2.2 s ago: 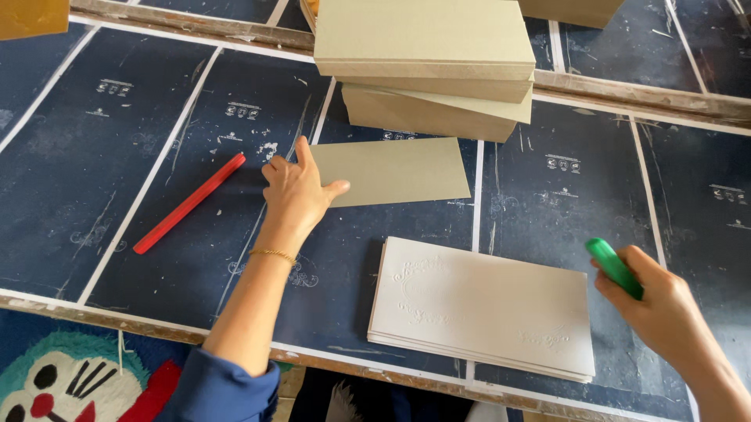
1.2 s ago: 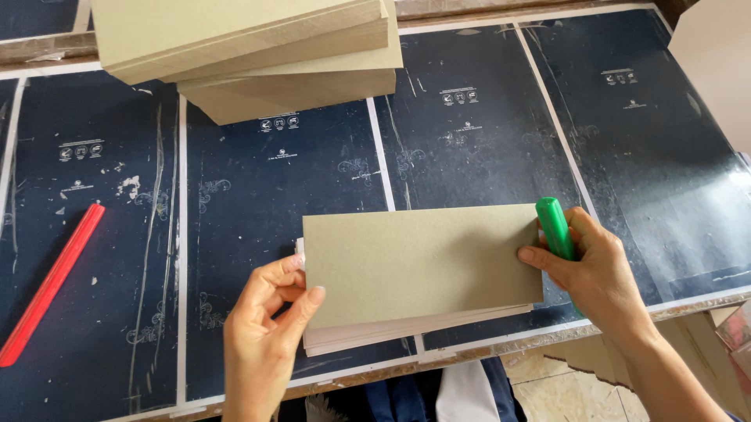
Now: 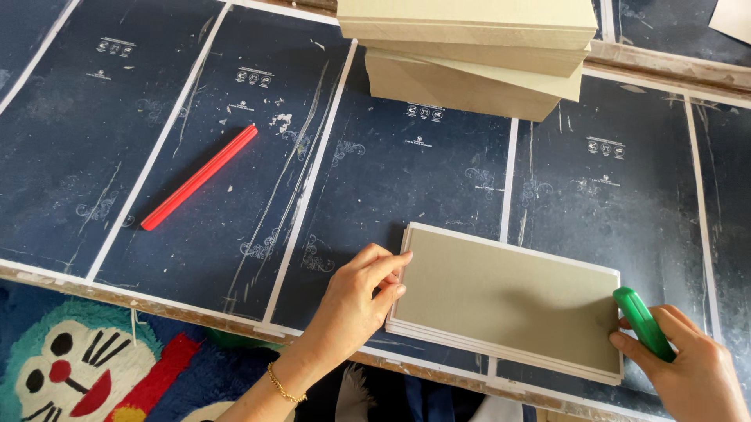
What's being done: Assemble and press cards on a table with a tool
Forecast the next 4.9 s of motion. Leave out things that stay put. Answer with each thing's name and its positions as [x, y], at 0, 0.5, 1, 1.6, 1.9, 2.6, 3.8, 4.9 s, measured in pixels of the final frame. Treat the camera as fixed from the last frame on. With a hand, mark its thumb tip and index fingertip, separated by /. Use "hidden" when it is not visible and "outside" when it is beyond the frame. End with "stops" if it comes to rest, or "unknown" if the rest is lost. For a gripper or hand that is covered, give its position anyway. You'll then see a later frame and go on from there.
green plastic pressing tool: [643, 324] [647, 325] [660, 264] [505, 254] [620, 252] [695, 273] [742, 309] [742, 309]
left hand: [399, 287]/[413, 260] [403, 288]/[416, 256] [396, 289]/[417, 270] [391, 287]/[413, 274] [396, 291]/[411, 275] [439, 287]/[496, 251] [454, 215]/[466, 178] [452, 215]/[456, 179]
right hand: [619, 336]/[627, 335] [616, 339]/[619, 334] [632, 311]/[634, 258] [491, 289]/[501, 256] [574, 272]/[597, 251] [654, 288]/[681, 267] outside [629, 79]/[633, 73]

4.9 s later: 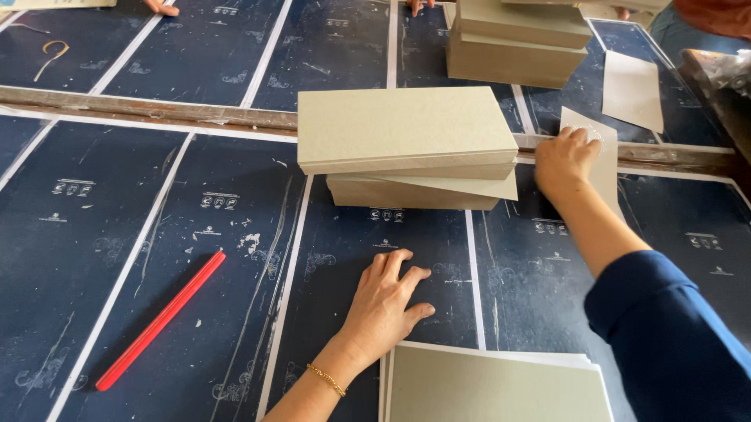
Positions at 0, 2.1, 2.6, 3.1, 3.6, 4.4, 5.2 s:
grey cardboard sheet: [404, 122] [412, 130] [548, 357] [495, 401] [490, 400] [492, 402] [495, 406]
white embossed card: [590, 158] [498, 408] outside stops
left hand: [430, 310]/[427, 274] [352, 134]/[302, 86] [436, 382]/[442, 347] [387, 411]/[380, 375] [378, 411]/[384, 377] [382, 411]/[392, 381] outside/[382, 388]
right hand: [554, 160]/[556, 153] outside [673, 417]/[672, 389] outside/[608, 401] outside/[598, 406] outside/[605, 393] [651, 409]/[636, 383]

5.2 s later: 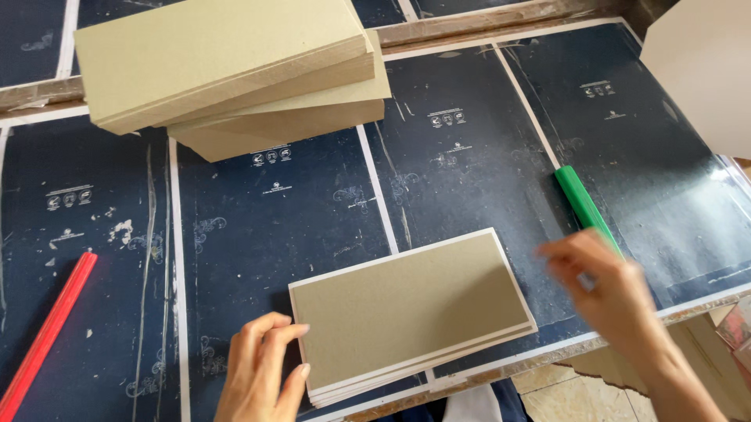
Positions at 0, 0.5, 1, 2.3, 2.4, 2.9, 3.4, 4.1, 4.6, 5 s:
green plastic pressing tool: [586, 211] [366, 320] [365, 294] [574, 225] [576, 228] [597, 261] stops
stack of gold and white embossed cards: [422, 368] [422, 368] [422, 368] [443, 310] [418, 298] [407, 303] [407, 303] [413, 305] [441, 285] [432, 271]
left hand: [300, 370]/[307, 328] [354, 366]/[352, 318] [365, 362]/[337, 283] [397, 323]/[401, 329] [396, 351]/[408, 331] [400, 306]/[389, 252] [377, 322]/[329, 268] [309, 341]/[310, 317] [325, 326]/[314, 299] [347, 324]/[337, 288]
right hand: [558, 265]/[543, 246] [432, 323]/[412, 295] [413, 315]/[398, 281] [578, 247]/[589, 205] [579, 246]/[594, 205] [351, 324]/[366, 242] [420, 300]/[444, 230] [520, 294]/[533, 240] [538, 277]/[532, 242] [527, 270]/[517, 225]

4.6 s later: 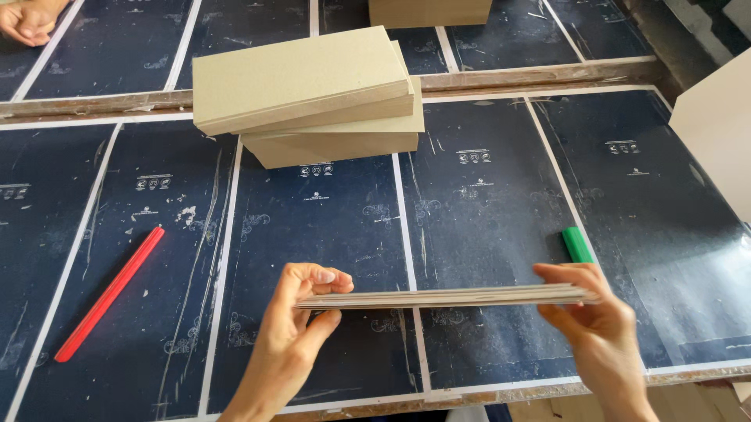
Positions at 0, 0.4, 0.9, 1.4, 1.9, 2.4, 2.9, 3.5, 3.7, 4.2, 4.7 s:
red plastic stick: [110, 294] [110, 294] [110, 294] [110, 294] [47, 298] outside outside stops
stack of gold and white embossed cards: [446, 298] [440, 287] [422, 304] [346, 295] [140, 277] [99, 304] [125, 285] [125, 285] [120, 284] [123, 292] [125, 289]
white embossed card: hidden hidden hidden hidden hidden hidden hidden hidden [446, 86] [446, 86] [474, 92]
left hand: [337, 313]/[332, 287] [356, 319]/[352, 288] [358, 339]/[353, 311] [268, 324]/[271, 293] [55, 323]/[43, 322] [10, 370]/outside unknown
right hand: [540, 307]/[537, 273] [531, 300]/[526, 257] [366, 339]/[388, 259] [552, 283]/[585, 238] [556, 280]/[575, 244] [554, 282]/[574, 244] [557, 284]/[587, 241] [607, 279]/[629, 238] [598, 271]/[634, 241] [473, 145]/[479, 137] [460, 96]/[455, 89]

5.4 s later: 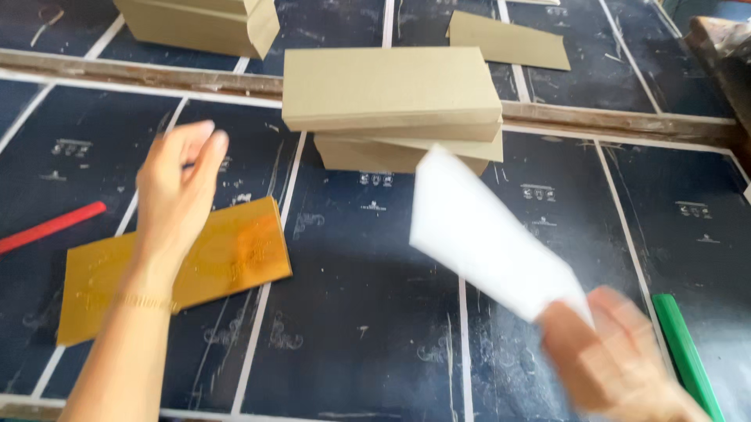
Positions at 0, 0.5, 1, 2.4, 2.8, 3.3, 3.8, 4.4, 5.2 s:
grey cardboard sheet: [390, 81] [394, 83] hidden [458, 356] [464, 355] [462, 356] [455, 361] [452, 362] [459, 359]
white embossed card: [493, 240] [468, 362] [452, 347] [477, 411] stops
left hand: [221, 144]/[216, 130] [336, 94]/[296, 50] unknown
right hand: [570, 324]/[566, 321] outside/[498, 412] outside/[492, 409] [563, 407]/[568, 395] [568, 403]/[569, 373] [569, 402]/[570, 362] [573, 414]/[562, 372] [567, 414]/[560, 367] [574, 420]/[564, 370]

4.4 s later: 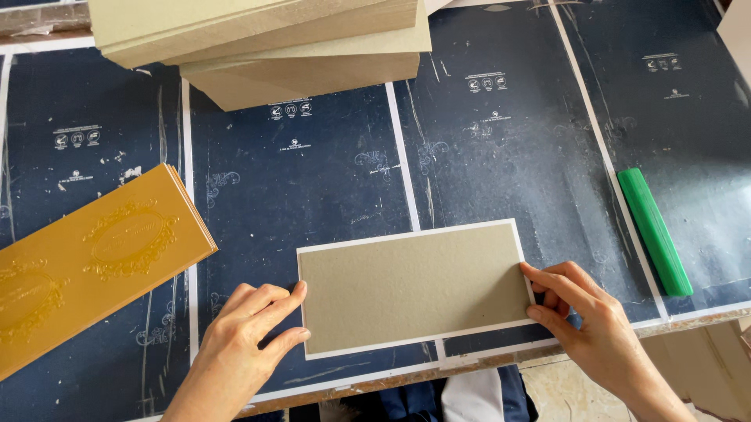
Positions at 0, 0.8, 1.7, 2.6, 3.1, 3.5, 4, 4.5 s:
green plastic pressing tool: [655, 232] [655, 232] [498, 232] [580, 193] [587, 202] stops
grey cardboard sheet: [413, 288] [422, 282] [448, 272] stops
white embossed card: [437, 5] [437, 5] [437, 5] [437, 5] [437, 5] outside [413, 235] [406, 303]
left hand: [307, 334]/[306, 284] [313, 334]/[308, 293] [357, 318]/[354, 274] [352, 314]/[373, 285] [371, 299]/[387, 207] [366, 304]/[381, 206] [302, 180]/[327, 167] [321, 237]/[357, 225]
right hand: [533, 309]/[522, 266] [541, 311]/[528, 266] [521, 256]/[501, 219] [555, 193]/[567, 168] [529, 61]/[520, 52] outside [433, 293]/[446, 296] [383, 8]/outside

